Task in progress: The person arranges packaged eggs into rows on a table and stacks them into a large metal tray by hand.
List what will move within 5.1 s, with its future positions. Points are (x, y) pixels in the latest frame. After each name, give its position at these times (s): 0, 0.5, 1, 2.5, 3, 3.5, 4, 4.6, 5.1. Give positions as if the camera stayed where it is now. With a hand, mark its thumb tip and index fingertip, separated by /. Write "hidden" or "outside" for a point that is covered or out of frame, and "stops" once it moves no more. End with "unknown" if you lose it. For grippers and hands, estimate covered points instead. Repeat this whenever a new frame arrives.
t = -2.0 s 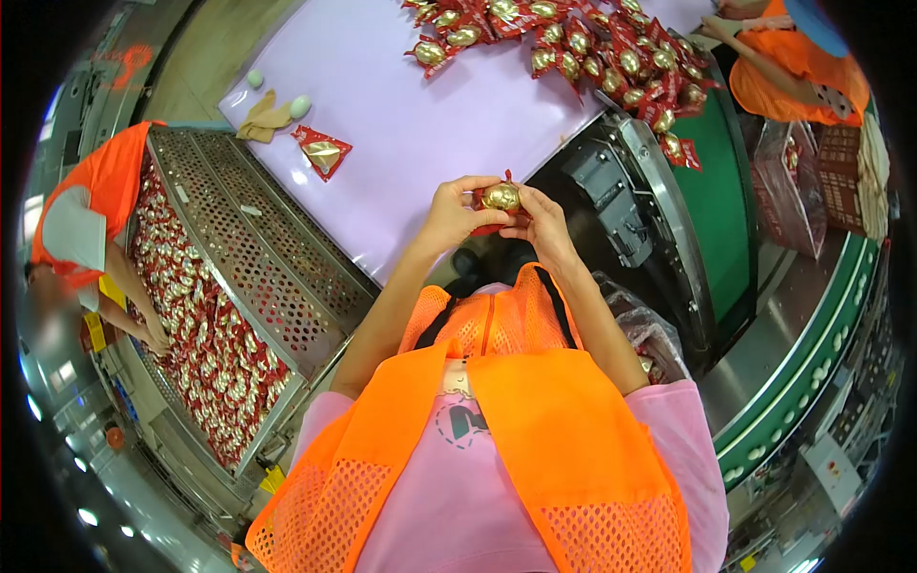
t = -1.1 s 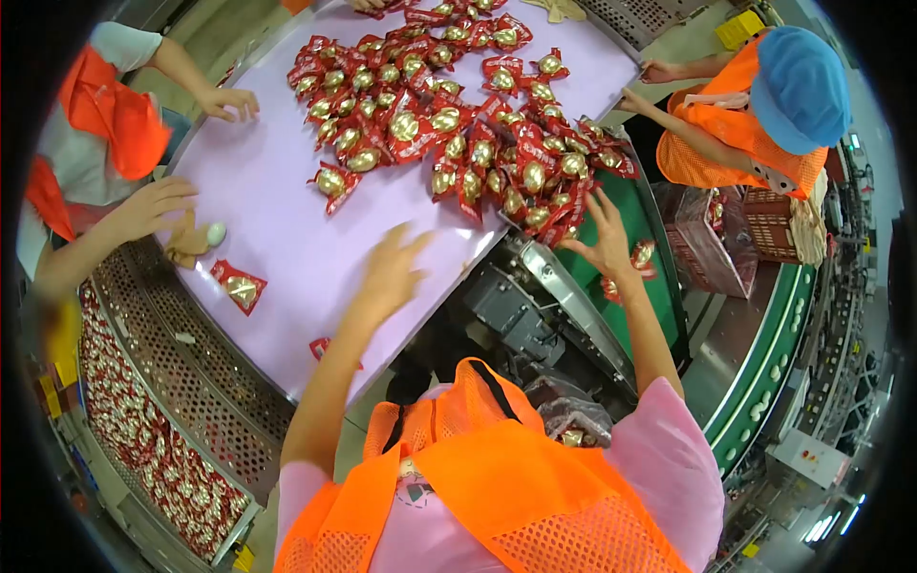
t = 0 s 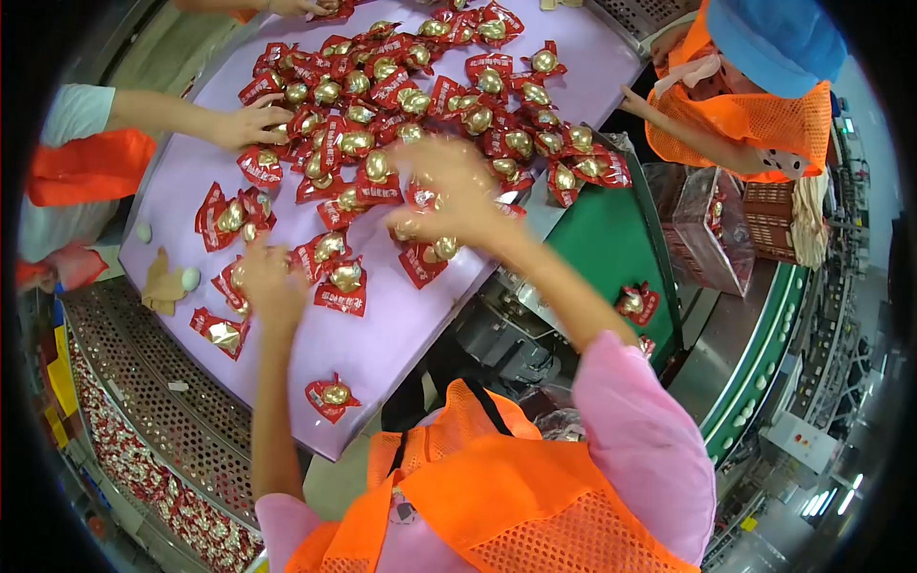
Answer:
gold egg in red wrapper: hidden hidden (252, 359) (265, 353) (344, 415) stops
gold egg in red wrapper: hidden hidden hidden (367, 234) (404, 307) (404, 332) stops
gold egg in red wrapper: hidden hidden hidden (282, 312) (266, 328) (289, 416) (314, 435) (324, 439) (334, 443)
gold egg in red wrapper: hidden hidden hidden hidden (401, 277) (401, 277) (401, 330) (490, 378) (566, 444)
gold egg in red wrapper: hidden hidden (325, 254) (325, 254) (325, 254) (325, 254) (325, 254) (420, 279) (399, 343)
left hand: (294, 267)/(287, 247) (380, 258)/(372, 225) (254, 356)/(236, 335) (281, 347)/(268, 341) (275, 345)/(264, 331) (302, 411)/(294, 426) (328, 429)/(317, 442) (419, 287)/(410, 261) (396, 377)/(407, 351)
right hand: (391, 225)/(387, 164) (477, 154)/(491, 107) (303, 187)/(303, 133) (360, 244)/(332, 243) (393, 323)/(379, 311) (399, 327)/(412, 311) (399, 365)/(386, 330) (484, 394)/(494, 337) (546, 465)/(549, 454)

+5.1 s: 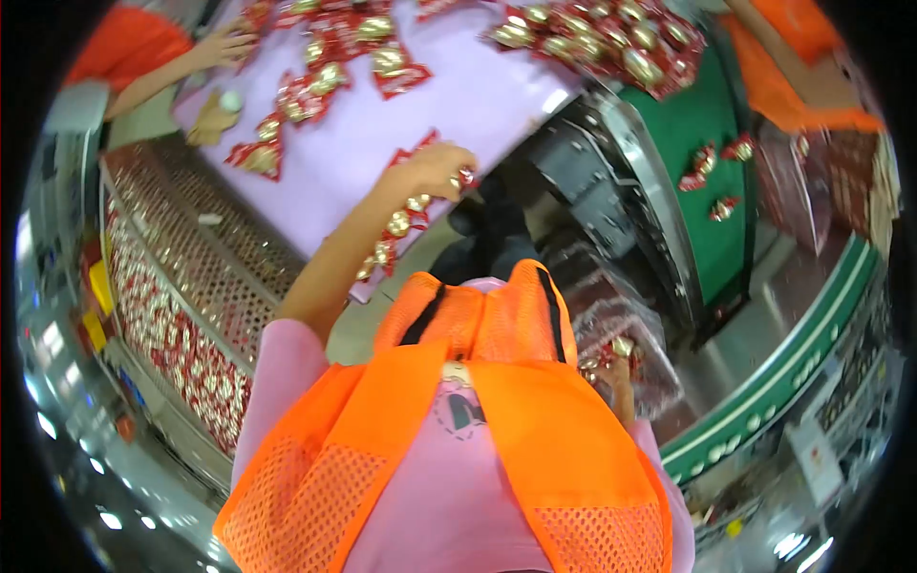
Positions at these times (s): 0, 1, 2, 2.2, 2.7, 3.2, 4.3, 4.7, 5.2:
gold egg in red wrapper: (398, 223) (398, 223) (393, 219) (393, 220) (389, 216) (384, 210) (387, 207) (275, 264) (214, 405)
gold egg in red wrapper: (417, 202) (417, 202) (413, 195) (412, 197) (409, 193) (406, 188) (409, 195) (293, 258) (214, 398)
gold egg in red wrapper: (384, 254) (384, 254) (384, 241) (386, 240) (384, 238) (374, 228) hidden hidden (224, 401)
gold egg in red wrapper: (469, 159) (469, 159) (454, 169) (451, 169) (446, 164) hidden hidden hidden hidden
gold egg in red wrapper: (364, 269) (341, 259) (338, 250) (337, 252) (336, 250) (325, 245) (347, 253) (265, 300) hidden
gold egg in red wrapper: (461, 178) (497, 134) (453, 135) (454, 139) (447, 141) (449, 142) (450, 147) hidden hidden
left hand: (452, 198)/(470, 171) (368, 270)/(354, 248) (404, 252)/(373, 217) (398, 249)/(374, 216) (403, 256)/(375, 233) (383, 243)/(357, 238) (400, 222)/(381, 195) (287, 292)/(258, 266) (221, 417)/(206, 398)
right hand: (594, 368)/(599, 357) (484, 131)/(497, 114) (446, 202)/(398, 186) (443, 197)/(397, 194) (429, 200)/(388, 188) (428, 195)/(389, 181) (423, 205)/(385, 189) (332, 255)/(275, 235) (225, 406)/(204, 399)

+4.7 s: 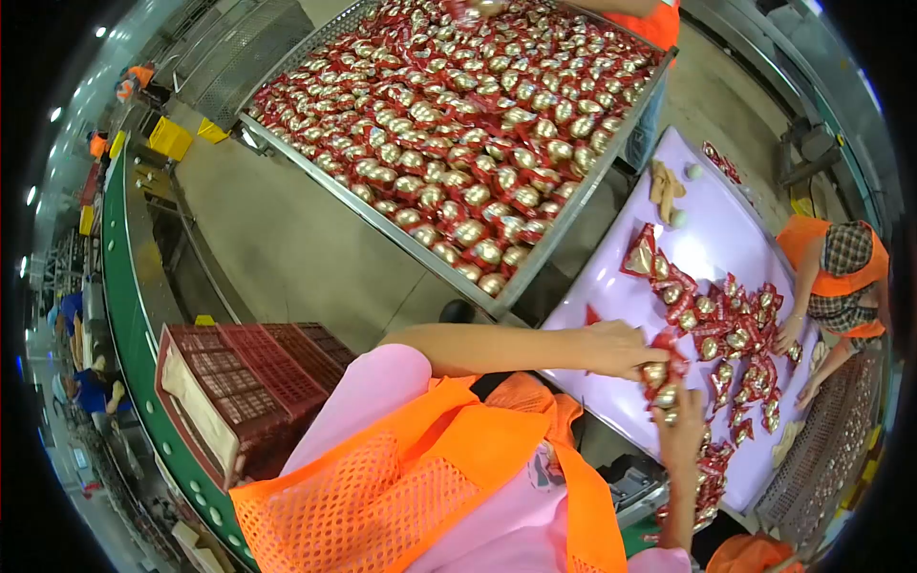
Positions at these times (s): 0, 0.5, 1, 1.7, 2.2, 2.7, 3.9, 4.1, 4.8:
gold egg in red wrapper: (655, 372) (419, 167) (419, 214) (389, 193) hidden hidden hidden hidden hidden
gold egg in red wrapper: (665, 397) (446, 183) (439, 226) (412, 203) hidden hidden hidden hidden hidden
left hand: (637, 382)/(657, 358) (401, 176)/(428, 152) (400, 222)/(421, 211) (408, 176)/(432, 166) (378, 196)/(389, 188) (386, 200)/(405, 175) (684, 467)/(697, 476) (700, 438)/(713, 440) (683, 452)/(708, 448)
right hand: (655, 416)/(676, 380) (439, 204)/(447, 165) (412, 259)/(439, 213) (388, 221)/(403, 189) (401, 224)/(416, 194) (472, 270)/(494, 241) (684, 496)/(718, 487) (702, 481)/(729, 472) (694, 487)/(726, 479)

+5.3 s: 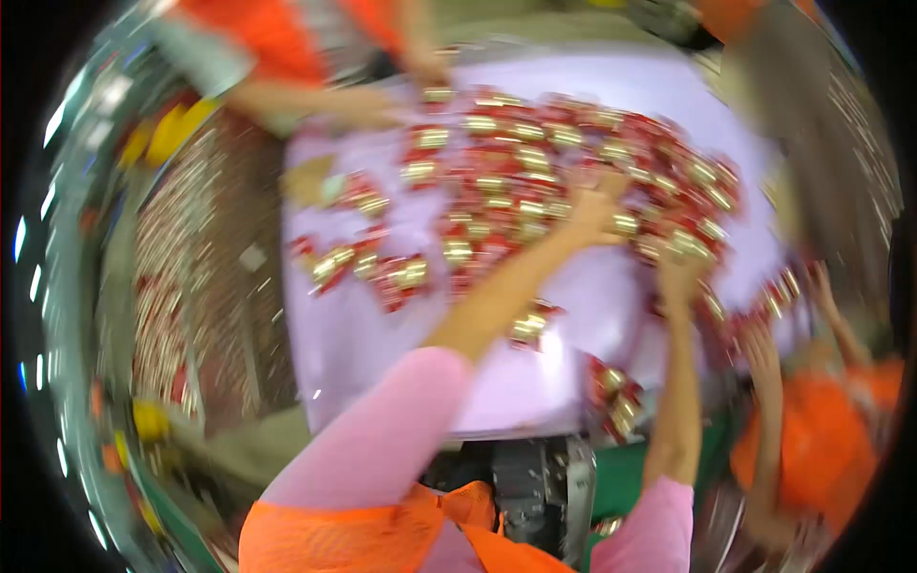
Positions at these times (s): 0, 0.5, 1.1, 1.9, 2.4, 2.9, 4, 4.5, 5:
gold egg in red wrapper: hidden hidden hidden (375, 371) (370, 392) (382, 408) stops
gold egg in red wrapper: hidden hidden (397, 388) (415, 391) (401, 399) (405, 417) stops
gold egg in red wrapper: hidden hidden (341, 339) (322, 354) (322, 354) (329, 337) (350, 417) (365, 415) (364, 410)
gold egg in red wrapper: hidden hidden hidden (371, 356) (371, 356) (383, 339) (433, 420) stops
gold egg in red wrapper: hidden hidden hidden (339, 317) (339, 317) (339, 317) (316, 423) (317, 414) (319, 414)
gold egg in red wrapper: hidden hidden hidden (447, 320) (447, 320) (447, 320) (449, 424) (445, 415) (448, 415)
left hand: (621, 243)/(625, 203) (521, 326)/(523, 286) (372, 396)/(362, 364) (364, 395)/(354, 375) (374, 419)/(377, 407) (352, 336)/(346, 324) (324, 432)/(326, 413) (369, 436)/(371, 403) (381, 429)/(382, 400)
right hand: (651, 243)/(677, 240) (624, 371)/(657, 355) (403, 326)/(437, 265) (421, 423)/(406, 394) (398, 428)/(394, 395) (376, 356)/(381, 335) (458, 449)/(449, 414) (423, 446)/(417, 406) (416, 443)/(407, 407)

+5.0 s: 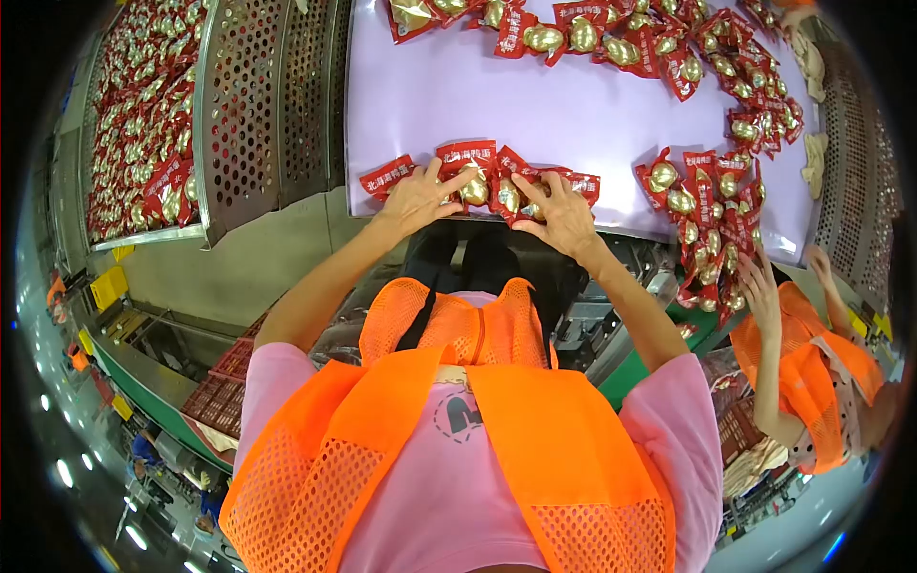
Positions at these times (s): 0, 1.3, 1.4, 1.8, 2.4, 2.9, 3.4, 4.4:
gold egg in red wrapper: (471, 183) (464, 169) (470, 150) (127, 147) (171, 172) (143, 183) hidden hidden
gold egg in red wrapper: (507, 191) (496, 185) (515, 171) (117, 149) (167, 174) (134, 185) hidden hidden
gold egg in red wrapper: (391, 180) (376, 159) (365, 141) (70, 228) hidden hidden hidden hidden
left hand: (458, 208)/(475, 168) (457, 193)/(468, 158) (457, 179)/(469, 137) (115, 201)/(99, 148) (161, 201)/(166, 156) (113, 168)/(143, 134) (140, 200)/(142, 186) (626, 194)/(689, 201)
right hand: (515, 223)/(516, 177) (488, 210)/(497, 161) (498, 199)/(510, 140) (140, 183)/(112, 129) (168, 211)/(169, 153) (128, 204)/(120, 171) (134, 192)/(135, 179) (688, 283)/(721, 281)

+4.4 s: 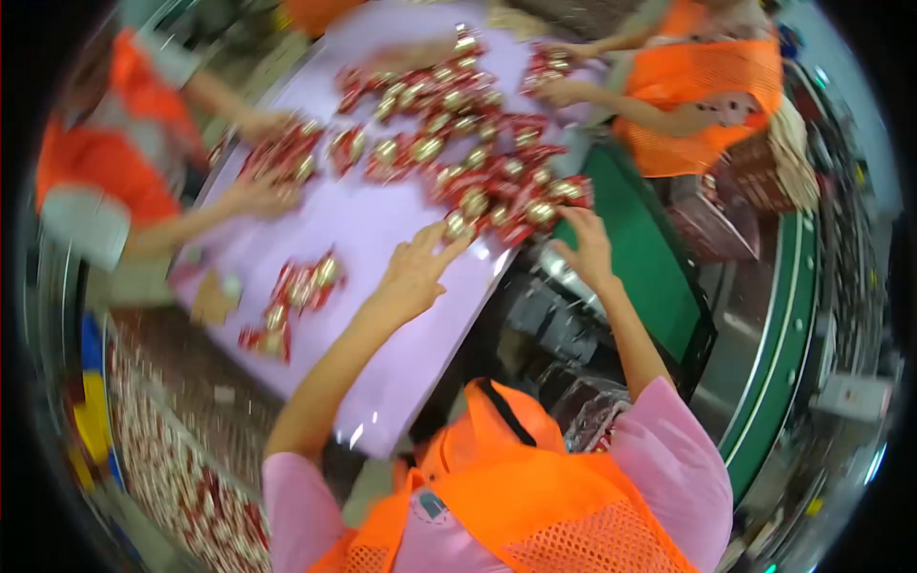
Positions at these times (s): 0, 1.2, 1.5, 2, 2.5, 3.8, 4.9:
gold egg in red wrapper: hidden (386, 325) (392, 324) (370, 343) (428, 365) stops
gold egg in red wrapper: hidden (403, 276) (418, 276) (425, 293) (450, 332) stops
gold egg in red wrapper: hidden (300, 356) (300, 356) (300, 356) (309, 336) (420, 387) (420, 387)
gold egg in red wrapper: hidden (338, 305) (338, 305) (338, 305) (338, 306) (450, 260) (428, 341)
gold egg in red wrapper: hidden hidden hidden hidden hidden (390, 407) (375, 435)
gold egg in red wrapper: hidden hidden hidden hidden hidden (363, 294) (442, 319)
left hand: (441, 292)/(462, 241) (355, 353)/(345, 336) (373, 345)/(356, 337) (374, 359)/(348, 348) (319, 332)/(299, 338) (354, 296)/(356, 277) (398, 443)/(375, 423)
right hand: (554, 242)/(560, 210) (382, 300)/(366, 286) (397, 305)/(379, 307) (407, 332)/(395, 320) (352, 325)/(343, 304) (467, 259)/(436, 254) (453, 345)/(421, 319)

